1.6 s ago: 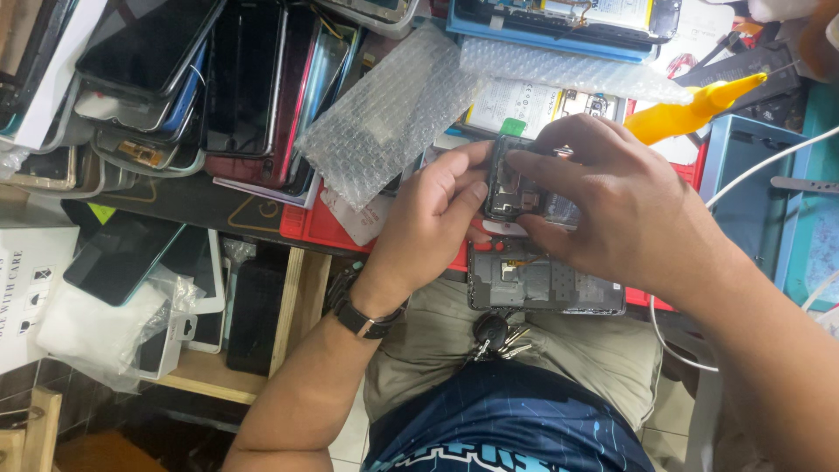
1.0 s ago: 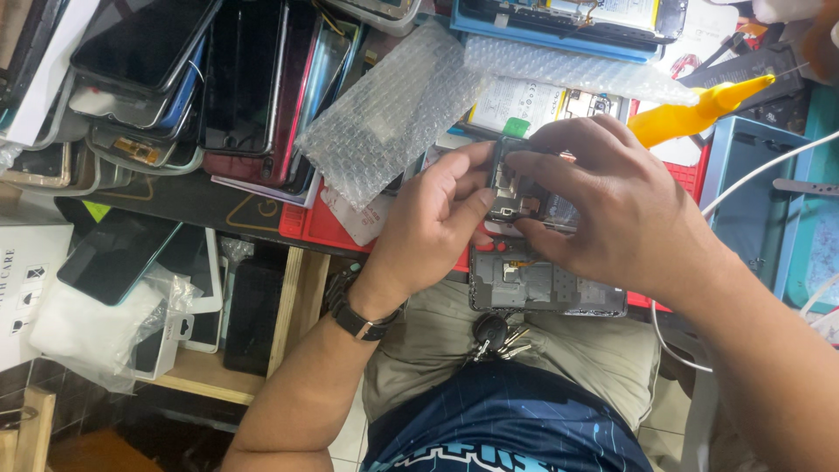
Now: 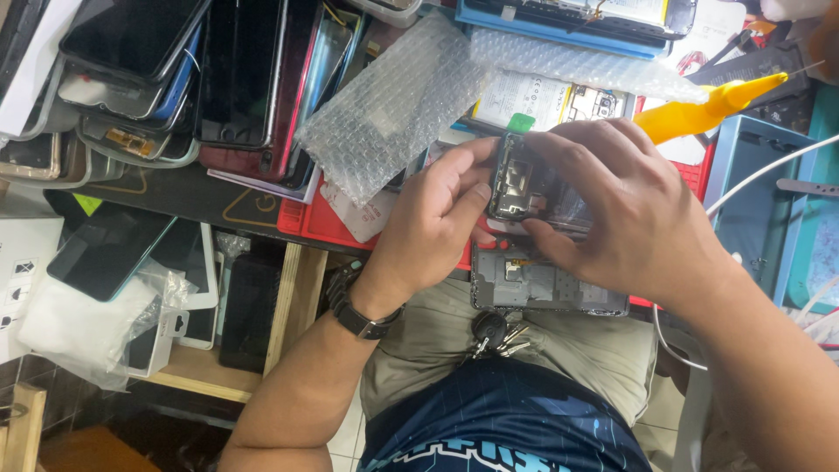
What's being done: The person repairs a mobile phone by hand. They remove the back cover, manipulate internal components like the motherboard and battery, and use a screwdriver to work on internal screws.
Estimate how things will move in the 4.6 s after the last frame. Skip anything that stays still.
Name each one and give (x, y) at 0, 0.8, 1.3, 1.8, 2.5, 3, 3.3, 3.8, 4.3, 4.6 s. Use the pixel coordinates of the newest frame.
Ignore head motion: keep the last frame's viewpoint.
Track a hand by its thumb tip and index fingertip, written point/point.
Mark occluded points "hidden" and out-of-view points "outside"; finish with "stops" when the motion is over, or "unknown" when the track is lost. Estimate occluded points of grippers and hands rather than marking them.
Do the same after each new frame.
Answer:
left hand: (486, 185)/(505, 145) (485, 189)/(504, 149) (503, 200)/(506, 147) (503, 198)/(507, 143) (501, 193)/(509, 144) (495, 188)/(509, 143) (494, 193)/(506, 149) (503, 199)/(507, 149) stops
right hand: (536, 225)/(532, 140) (539, 226)/(524, 145) (536, 232)/(519, 141) (537, 241)/(550, 129) (547, 228)/(528, 152) (546, 230)/(527, 154) (544, 231)/(526, 151) (542, 237)/(529, 148) (541, 236)/(540, 125) (543, 239)/(582, 100)

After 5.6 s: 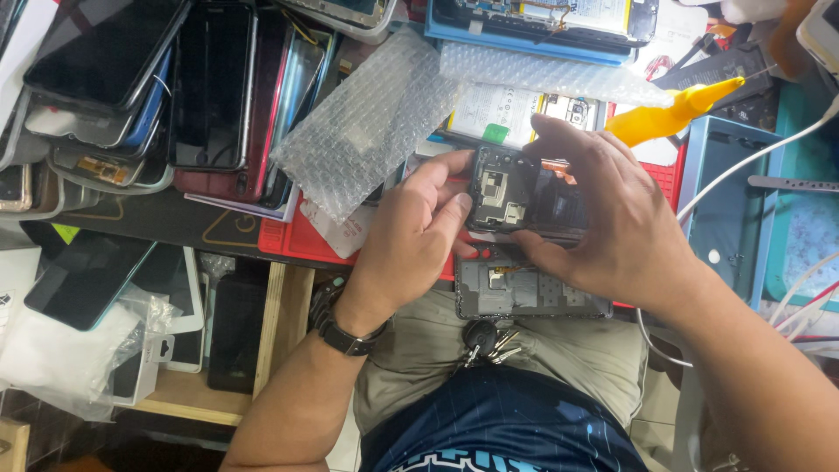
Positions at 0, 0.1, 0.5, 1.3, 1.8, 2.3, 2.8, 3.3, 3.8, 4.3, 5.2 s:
black motherboard cover plate: (502, 189) (505, 184) (512, 163) (485, 213) (500, 189) (501, 189) (496, 190) (496, 188) stops
left hand: (466, 197)/(477, 155) (464, 198)/(471, 146) (470, 193)/(488, 187) (464, 187)/(470, 189) (451, 187)/(463, 160) (474, 203)/(476, 146) (472, 201)/(475, 150) (473, 197)/(477, 151) (488, 227)/(469, 154) (486, 220)/(471, 149) (481, 209)/(475, 148)
right hand: (520, 237)/(543, 118) (520, 234)/(551, 114) (506, 217)/(548, 114) (515, 250)/(500, 192) (510, 241)/(524, 145) (510, 238)/(521, 149) (499, 254)/(512, 145) (513, 235)/(507, 164) (513, 231)/(514, 153) (510, 228)/(512, 156) (513, 235)/(519, 152)

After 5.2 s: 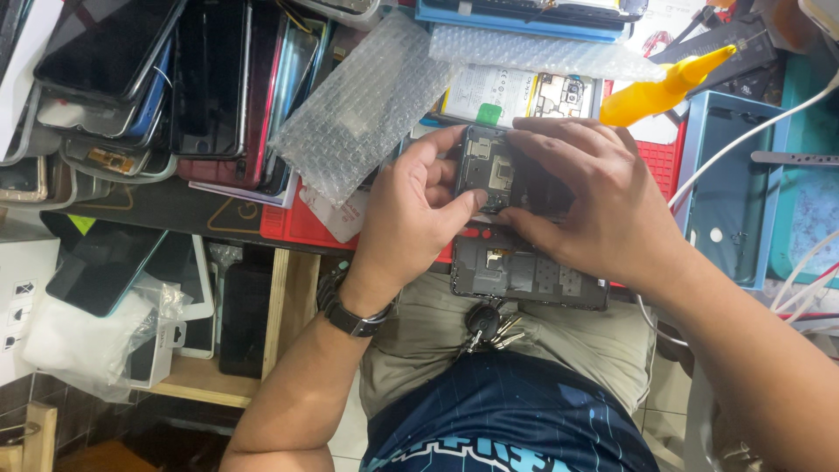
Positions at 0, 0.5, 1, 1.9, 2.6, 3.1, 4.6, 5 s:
opened black phone body: (535, 181) (536, 177) (534, 181) (528, 190) (531, 198) (538, 199) (533, 171) (535, 165)
black motherboard cover plate: (488, 170) (491, 167) (487, 171) (481, 190) (484, 192) (488, 192) (482, 166) (489, 159)
left hand: (480, 192)/(472, 131) (482, 206)/(472, 128) (483, 196)/(470, 137) (486, 173)/(476, 153) (485, 173)/(479, 157) (477, 163)/(477, 150) (477, 210)/(464, 127) (466, 201)/(470, 129)
right hand: (512, 218)/(516, 133) (511, 214)/(520, 133) (507, 216)/(515, 139) (504, 233)/(513, 133) (514, 167)/(512, 153) (508, 174)/(511, 155) (509, 194)/(517, 131) (512, 191)/(520, 126)

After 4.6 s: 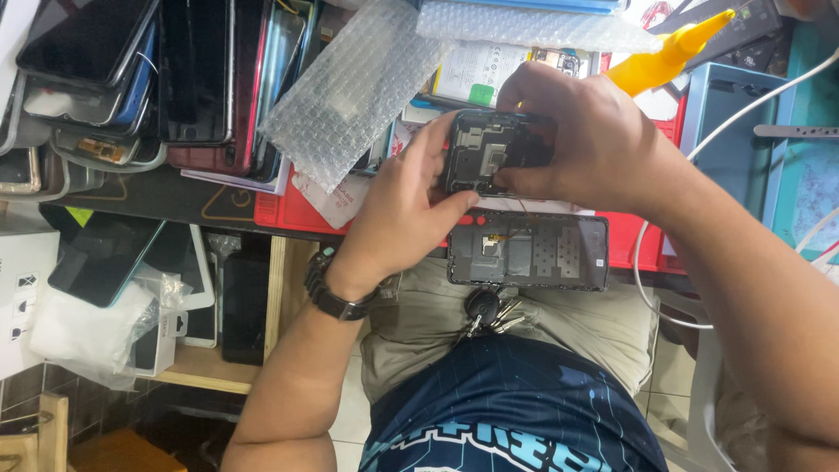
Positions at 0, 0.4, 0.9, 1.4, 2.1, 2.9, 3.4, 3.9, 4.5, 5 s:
left hand: (474, 198)/(460, 113) (463, 189)/(465, 115) (465, 183)/(466, 113) (465, 177)/(470, 117) (466, 192)/(467, 112) (472, 182)/(472, 116) (465, 178)/(463, 118) (476, 179)/(469, 120) (482, 176)/(492, 129) (469, 157)/(473, 125)
right hand: (507, 181)/(514, 116) (509, 178)/(516, 111) (508, 178)/(514, 107) (505, 179)/(503, 100) (499, 185)/(493, 86) (489, 182)/(486, 94) (496, 141)/(502, 89) (509, 107)/(508, 99) (490, 100)/(513, 108) (482, 118)/(496, 113)

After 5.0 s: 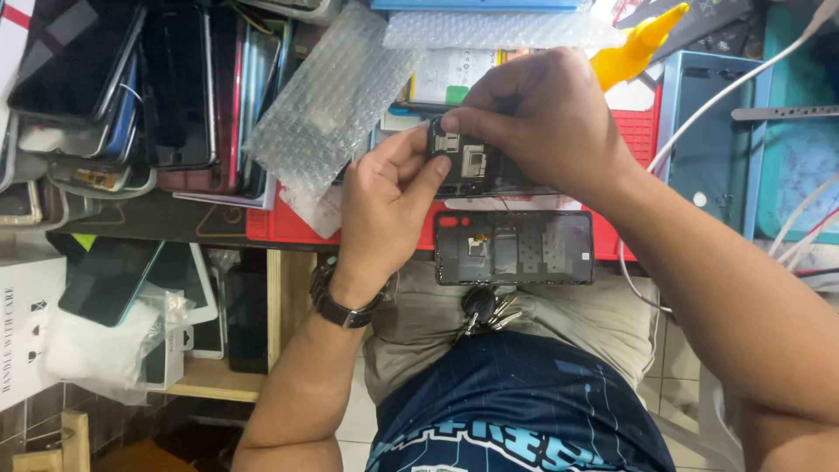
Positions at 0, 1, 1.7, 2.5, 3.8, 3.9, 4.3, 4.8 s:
opened black phone body: (505, 168) (517, 175) (527, 170) (524, 174) (542, 170) (543, 171) (544, 171) (536, 167)
black motherboard cover plate: (461, 157) (466, 172) (477, 168) (473, 171) (488, 169) (491, 169) (492, 169) (484, 167)
left hand: (444, 159)/(447, 128) (450, 172)/(440, 129) (474, 213)/(489, 152) (465, 205)/(492, 140) (473, 205)/(502, 136) (474, 204)/(504, 135) (476, 204)/(504, 133) (470, 202)/(492, 132)
right hand: (454, 120)/(469, 113) (577, 221)/(556, 174) (581, 217)/(564, 168) (576, 217)/(557, 172) (764, 218)/(786, 217) (758, 215)/(776, 218) (742, 218)/(757, 218) (730, 197)/(747, 196)

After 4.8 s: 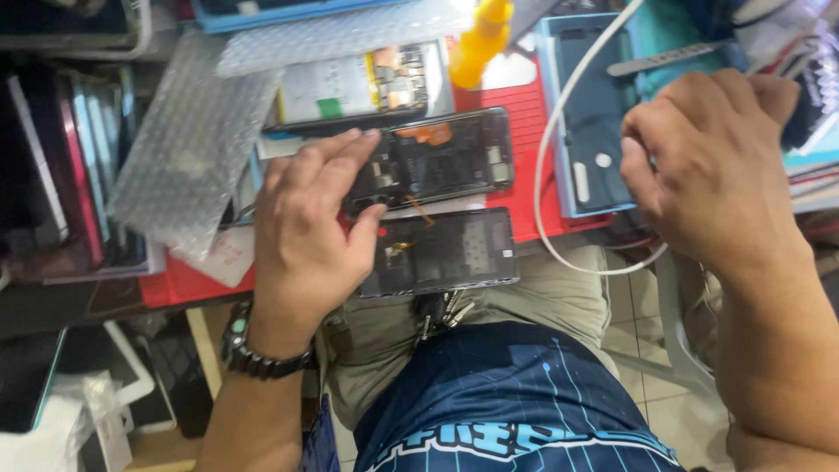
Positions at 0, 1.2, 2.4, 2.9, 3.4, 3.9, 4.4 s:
opened black phone body: (430, 159) (397, 166) (440, 160) (442, 163) (442, 160) (433, 160) (415, 163)
left hand: (375, 211)/(371, 134) (367, 207)/(348, 134) (384, 208)/(380, 128) (385, 209)/(381, 130) (386, 208)/(381, 130) (378, 207)/(373, 129) (370, 208)/(358, 131)
right hand: (625, 143)/(639, 139) (381, 134)/(378, 127) outside outside outside unknown

